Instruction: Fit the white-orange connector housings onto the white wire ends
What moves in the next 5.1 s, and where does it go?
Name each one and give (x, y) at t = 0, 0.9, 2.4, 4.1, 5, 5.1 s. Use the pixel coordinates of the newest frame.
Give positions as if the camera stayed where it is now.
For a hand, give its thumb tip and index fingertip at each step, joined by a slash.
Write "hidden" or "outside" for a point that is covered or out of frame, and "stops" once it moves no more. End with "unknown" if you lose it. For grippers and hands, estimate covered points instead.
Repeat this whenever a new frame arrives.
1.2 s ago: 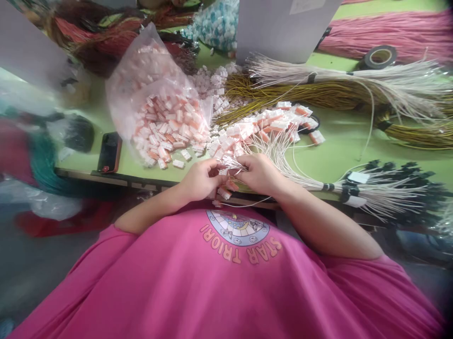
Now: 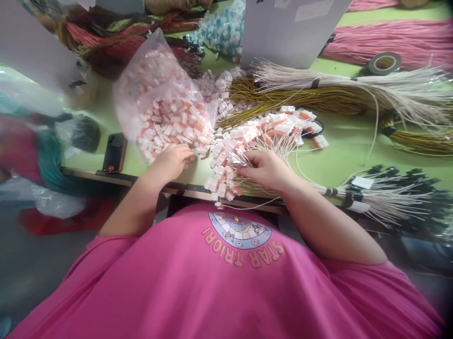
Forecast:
left hand: (187, 159)/(195, 160) (226, 168)/(227, 162) (231, 172)/(227, 169) unknown

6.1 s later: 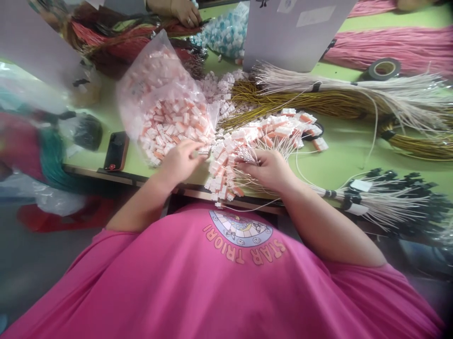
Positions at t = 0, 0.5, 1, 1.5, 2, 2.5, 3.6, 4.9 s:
white-orange connector housing: hidden (187, 148) (213, 159) (222, 165) (226, 169) (229, 168) hidden hidden
left hand: (205, 158)/(206, 151) (192, 150)/(194, 146) (219, 163)/(218, 165) (227, 165)/(225, 159) (233, 174)/(234, 171) (225, 174)/(229, 170) (229, 169)/(228, 162) (205, 161)/(209, 153)

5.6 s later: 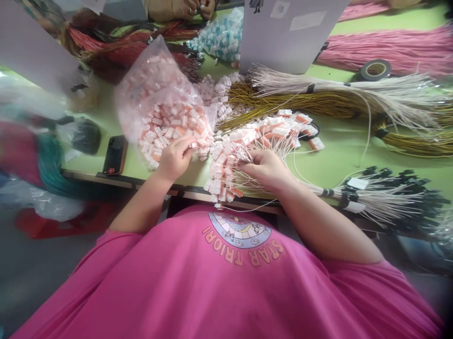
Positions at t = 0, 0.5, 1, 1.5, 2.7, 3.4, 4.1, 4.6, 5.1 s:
white-orange connector housing: (194, 145) (224, 166) (226, 168) (229, 169) hidden hidden hidden hidden hidden
white-orange connector housing: hidden hidden hidden hidden hidden (220, 176) (229, 171) (230, 171) (227, 169)
left hand: (195, 149)/(200, 143) (231, 170)/(231, 160) (231, 173)/(235, 164) (233, 175)/(237, 170) (190, 159)/(188, 150) (219, 179)/(223, 171) (236, 177)/(237, 167) (237, 177)/(236, 169) (231, 173)/(231, 165)

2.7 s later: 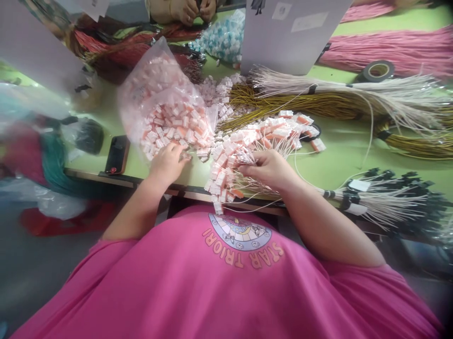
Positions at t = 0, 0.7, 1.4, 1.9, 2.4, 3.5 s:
white-orange connector housing: hidden (220, 176) (230, 171) (231, 172) (228, 169) hidden
left hand: (190, 159)/(189, 150) (220, 179)/(224, 172) (237, 178)/(238, 168) (237, 178)/(236, 169) (231, 173)/(231, 166) (203, 156)/(204, 152)

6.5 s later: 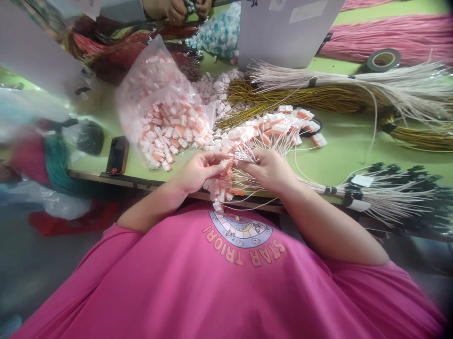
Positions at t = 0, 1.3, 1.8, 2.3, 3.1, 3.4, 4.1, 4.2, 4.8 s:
white-orange connector housing: hidden (184, 137) (207, 152) (224, 163) (228, 165) (223, 166) (228, 165) (228, 166) (232, 164)
left hand: (228, 167)/(229, 159) (192, 141)/(193, 138) (211, 159)/(208, 148) (229, 166)/(230, 159) (230, 169)/(234, 163) (228, 167)/(229, 163) (229, 170)/(234, 165) (230, 171)/(234, 164) (231, 171)/(237, 167)
right hand: (239, 163)/(246, 171) (237, 161)/(241, 168) (242, 164)/(246, 168) (238, 165)/(248, 172) (236, 165)/(249, 175) (237, 167)/(244, 172) (238, 167)/(255, 172) stops

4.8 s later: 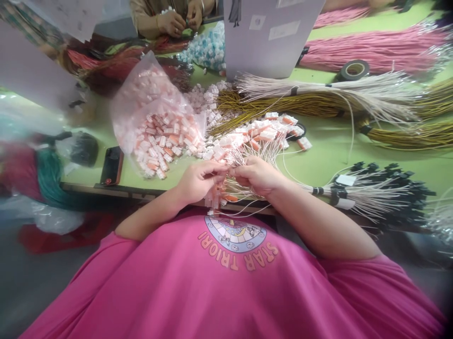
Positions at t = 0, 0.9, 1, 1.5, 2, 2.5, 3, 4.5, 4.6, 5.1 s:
white-orange connector housing: hidden hidden hidden (211, 175) (218, 170) (223, 172) hidden hidden hidden hidden
left hand: (223, 177)/(228, 173) (175, 154)/(182, 155) (176, 153)/(182, 155) (217, 179)/(217, 167) (223, 174)/(225, 167) (226, 175)/(229, 173) (174, 155)/(174, 149) (224, 177)/(220, 169) stops
right hand: (229, 173)/(247, 177) (230, 169)/(238, 176) (230, 169)/(238, 176) (230, 171)/(233, 176) (229, 171)/(235, 178) (227, 172)/(231, 179) (230, 167)/(237, 173) (229, 171)/(238, 180) (229, 172)/(240, 179) (234, 172)/(245, 176)

